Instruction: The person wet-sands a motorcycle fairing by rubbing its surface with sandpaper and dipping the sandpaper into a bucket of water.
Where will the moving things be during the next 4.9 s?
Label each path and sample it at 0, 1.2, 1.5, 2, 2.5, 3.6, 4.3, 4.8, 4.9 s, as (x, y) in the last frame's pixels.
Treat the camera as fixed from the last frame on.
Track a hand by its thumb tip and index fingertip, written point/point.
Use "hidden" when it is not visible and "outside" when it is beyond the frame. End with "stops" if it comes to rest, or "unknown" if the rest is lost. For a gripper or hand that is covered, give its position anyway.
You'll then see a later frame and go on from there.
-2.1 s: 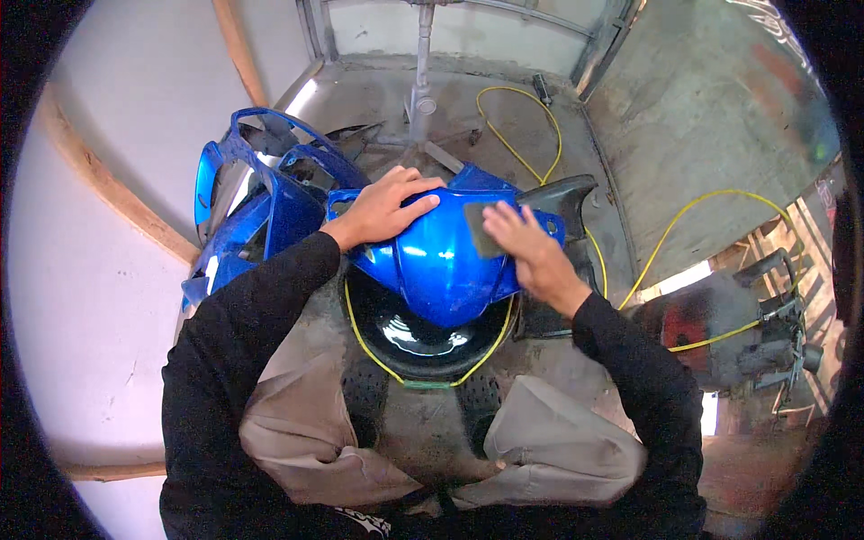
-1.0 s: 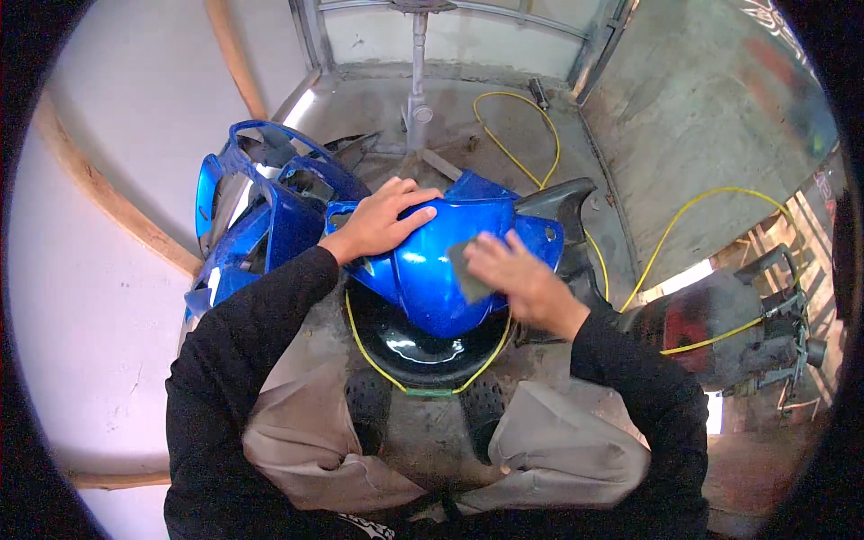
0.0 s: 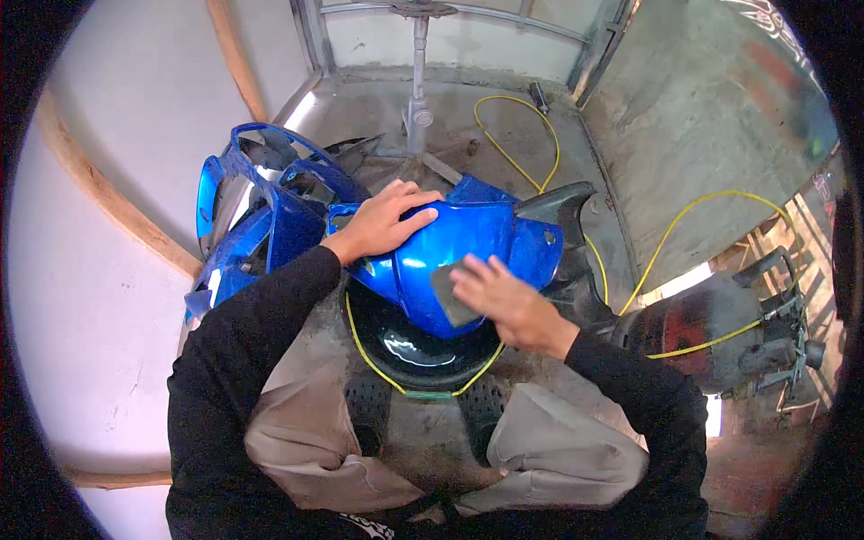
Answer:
dark grey sandpaper sheet: (459, 294) (445, 296) (448, 277) (477, 234) (478, 217) (450, 207) hidden hidden hidden
right hand: (504, 304)/(459, 278) (497, 289)/(449, 275) (494, 276)/(446, 259) (502, 255)/(477, 222) (498, 236)/(509, 183) (484, 250)/(517, 174) (481, 307)/(475, 236) (474, 281)/(473, 227) (474, 273)/(474, 225)

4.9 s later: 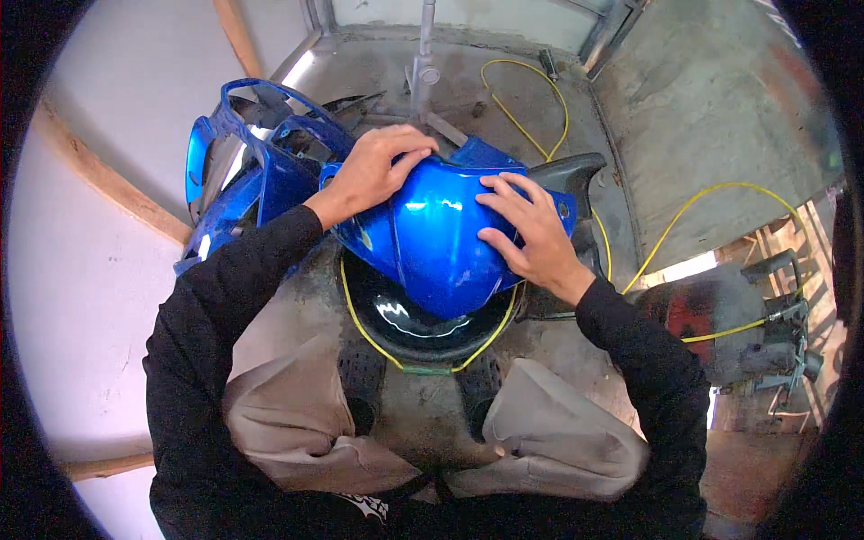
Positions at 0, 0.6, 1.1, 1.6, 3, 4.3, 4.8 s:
glossy blue handlebar fairing: (445, 236) (430, 241) (441, 243) (445, 265) (452, 236) (445, 231) (452, 237)
dark grey sandpaper sheet: hidden (475, 191) (531, 172) (512, 206) (493, 198) (493, 196) (497, 202)
left hand: (426, 148)/(435, 143) (450, 187)/(461, 178) (422, 218)/(427, 195) (422, 185)/(426, 191) (413, 261)/(432, 206) (378, 228)/(400, 182) (391, 245)/(415, 195)
right hand: (480, 241)/(482, 190) (478, 245)/(468, 195) (531, 164)/(540, 159) (498, 201)/(505, 169) (493, 187)/(487, 155) (496, 189)/(490, 155) (497, 197)/(491, 160)

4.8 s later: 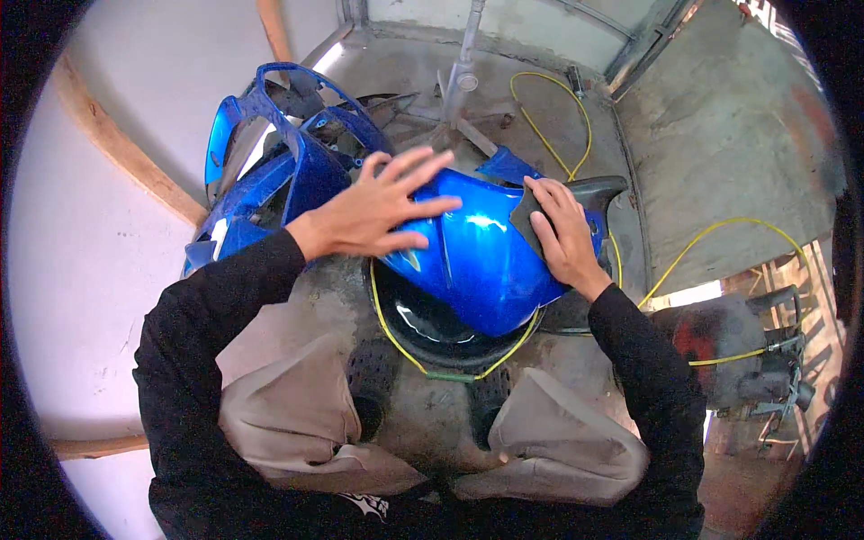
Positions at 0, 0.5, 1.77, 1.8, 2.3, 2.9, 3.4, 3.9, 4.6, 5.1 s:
dark grey sandpaper sheet: (533, 217) (533, 204) (532, 208) (532, 209) (531, 203) (516, 207) (486, 256) (452, 193) (456, 198) (479, 275)
left hand: (427, 250)/(455, 202) (470, 303)/(504, 253) (439, 274)/(461, 181) (441, 282)/(466, 186) (444, 297)/(469, 208) (490, 237)/(508, 187) (443, 308)/(476, 255) (455, 298)/(482, 231) (460, 282)/(484, 211) (451, 320)/(497, 263)
right hand: (534, 213)/(531, 176) (539, 193)/(535, 166) (538, 192)/(533, 167) (538, 193)/(534, 168) (538, 192)/(534, 167) (531, 206)/(534, 165) (524, 208)/(528, 168) (521, 212)/(526, 172) (521, 192)/(528, 183) (521, 201)/(528, 196)

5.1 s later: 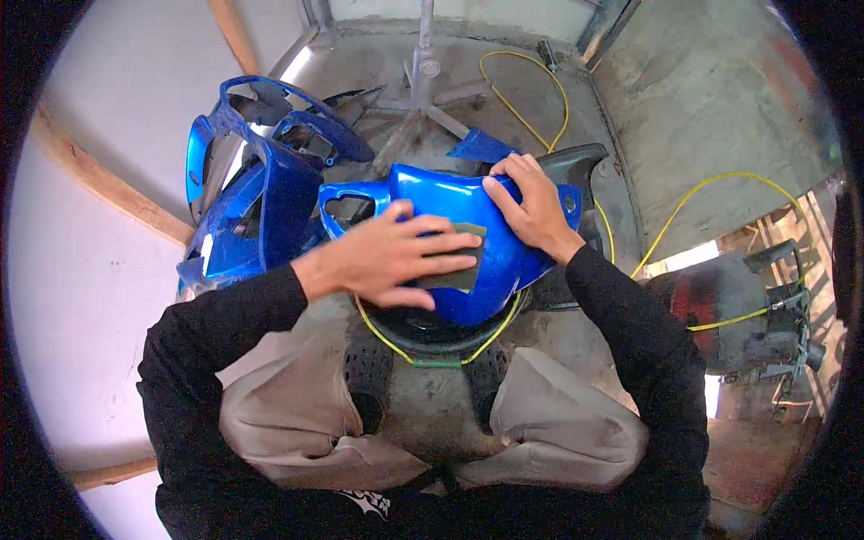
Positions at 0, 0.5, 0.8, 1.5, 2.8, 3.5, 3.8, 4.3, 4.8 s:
glossy blue handlebar fairing: (456, 238) (461, 239) (462, 237) (462, 236) (447, 191) (476, 207) (468, 209) (473, 226) (464, 224)
dark grey sandpaper sheet: (452, 258) (450, 225) (444, 210) (432, 203) hidden (447, 291) (413, 295) (445, 204) (467, 261)
left hand: (430, 305)/(470, 244) (438, 283)/(475, 227) (434, 263)/(468, 218) (424, 229)/(424, 130) (391, 265)/(391, 264) (413, 301)/(429, 295) (394, 288)/(417, 285) (403, 210)/(447, 195) (438, 279)/(479, 267)
right hand: (488, 179)/(497, 173) (486, 176)/(496, 171) (486, 173)/(496, 169) (486, 173)/(496, 169) (481, 127)/(488, 134) (507, 148)/(516, 150) (500, 149)/(508, 148) (497, 162)/(506, 159) (493, 160)/(502, 159)

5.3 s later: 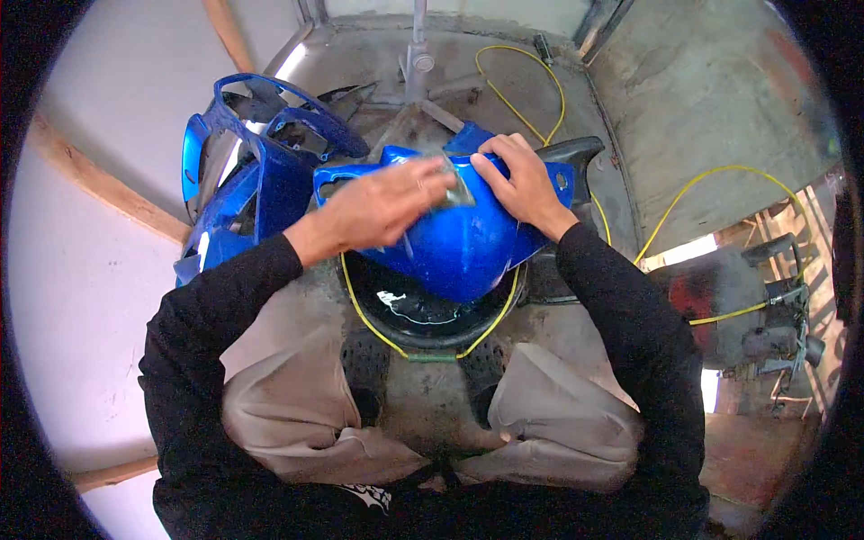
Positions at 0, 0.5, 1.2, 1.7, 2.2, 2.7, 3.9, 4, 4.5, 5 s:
dark grey sandpaper sheet: (444, 182) (444, 209) (450, 200) (460, 270) (444, 213) (455, 279) (462, 270) (443, 188) (467, 251) (422, 188)
left hand: (417, 209)/(452, 186) (419, 226)/(444, 214) (427, 224)/(447, 205) (424, 289)/(471, 279) (418, 249)/(457, 222) (416, 294)/(461, 283) (429, 282)/(459, 270) (419, 214)/(442, 183) (433, 264)/(477, 240) (401, 212)/(425, 184)
right hand: (475, 158)/(485, 154) (460, 154)/(485, 164) (490, 169)/(499, 163) (485, 170)/(495, 164) (486, 161)/(495, 159) (482, 154)/(489, 158) (486, 171)/(497, 165) (487, 171)/(498, 165) (486, 175)/(498, 168) (484, 167)/(494, 162)

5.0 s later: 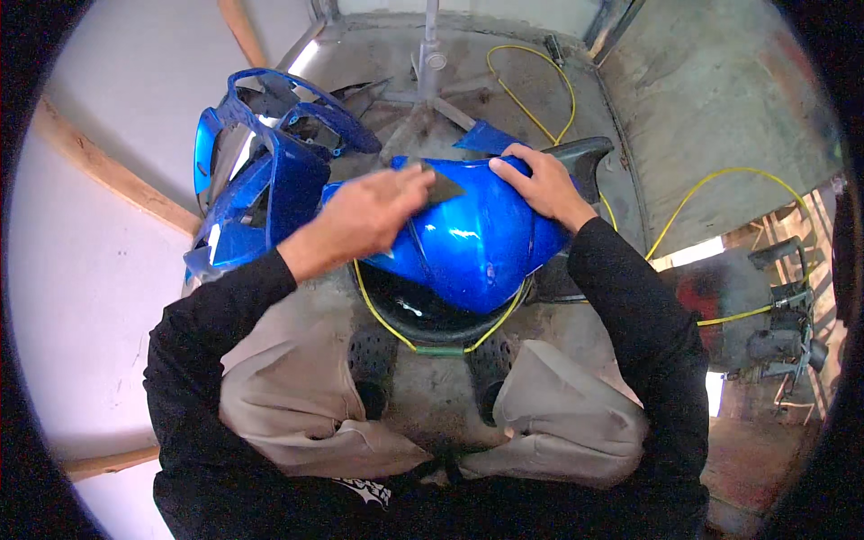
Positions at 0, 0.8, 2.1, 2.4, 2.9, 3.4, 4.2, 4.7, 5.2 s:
dark grey sandpaper sheet: (432, 182) (464, 244) (457, 252) (458, 273) (416, 195) (444, 273) (415, 196) (425, 214) (427, 204)
left hand: (410, 205)/(435, 178) (425, 264)/(457, 237) (417, 276)/(437, 256) (424, 287)/(439, 275) (391, 214)/(414, 185) (416, 284)/(439, 271) (408, 176)/(410, 157) (410, 250)/(445, 195) (409, 226)/(422, 200)

